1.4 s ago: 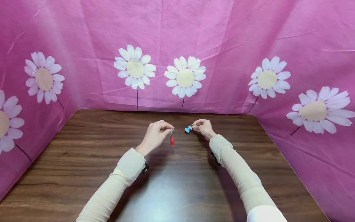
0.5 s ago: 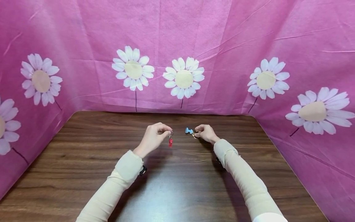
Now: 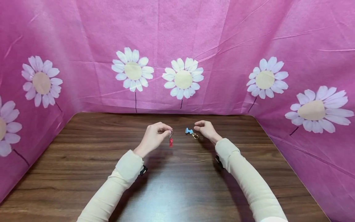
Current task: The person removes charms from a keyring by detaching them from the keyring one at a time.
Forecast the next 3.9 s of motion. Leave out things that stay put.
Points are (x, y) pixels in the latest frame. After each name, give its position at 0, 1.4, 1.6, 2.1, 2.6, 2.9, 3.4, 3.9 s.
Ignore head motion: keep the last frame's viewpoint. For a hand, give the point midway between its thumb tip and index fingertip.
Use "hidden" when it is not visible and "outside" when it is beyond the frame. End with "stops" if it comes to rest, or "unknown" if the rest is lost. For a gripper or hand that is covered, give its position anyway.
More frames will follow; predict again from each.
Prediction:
red charm: (171, 142) (176, 145) (179, 145) (183, 142) (182, 143) (182, 143) (184, 143) (185, 142)
metal keyring with key: (170, 134) (173, 134) (171, 135) (171, 138) (172, 140) (172, 141) (175, 142) (175, 136)
left hand: (174, 131) (177, 128) (175, 130) (175, 132) (176, 135) (175, 136) (178, 138) (178, 133)
right hand: (199, 127) (176, 138) (176, 138) (177, 136) (178, 137) (177, 138) (179, 138) (181, 135)

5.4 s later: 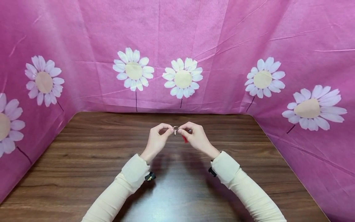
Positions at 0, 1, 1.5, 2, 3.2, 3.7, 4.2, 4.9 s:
red charm: (185, 139) hidden hidden (181, 131) (177, 130) (181, 132) (184, 133) (183, 134)
metal keyring with key: (175, 130) (174, 138) (173, 137) (171, 131) (166, 128) (170, 128) (170, 133) (170, 134)
left hand: (176, 130) (177, 136) (176, 133) (174, 128) (167, 125) (172, 126) (172, 129) (172, 131)
right hand: (181, 131) (179, 137) (178, 139) (181, 133) (180, 133) (174, 133) (177, 134) (178, 136)

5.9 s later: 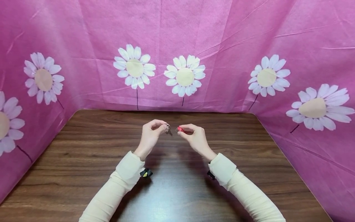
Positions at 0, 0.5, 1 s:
red charm: (180, 129) (189, 130) (189, 137)
metal keyring with key: (168, 129) (166, 131) (165, 136)
left hand: (169, 125) (170, 127) (168, 134)
right hand: (181, 131) (192, 131) (192, 139)

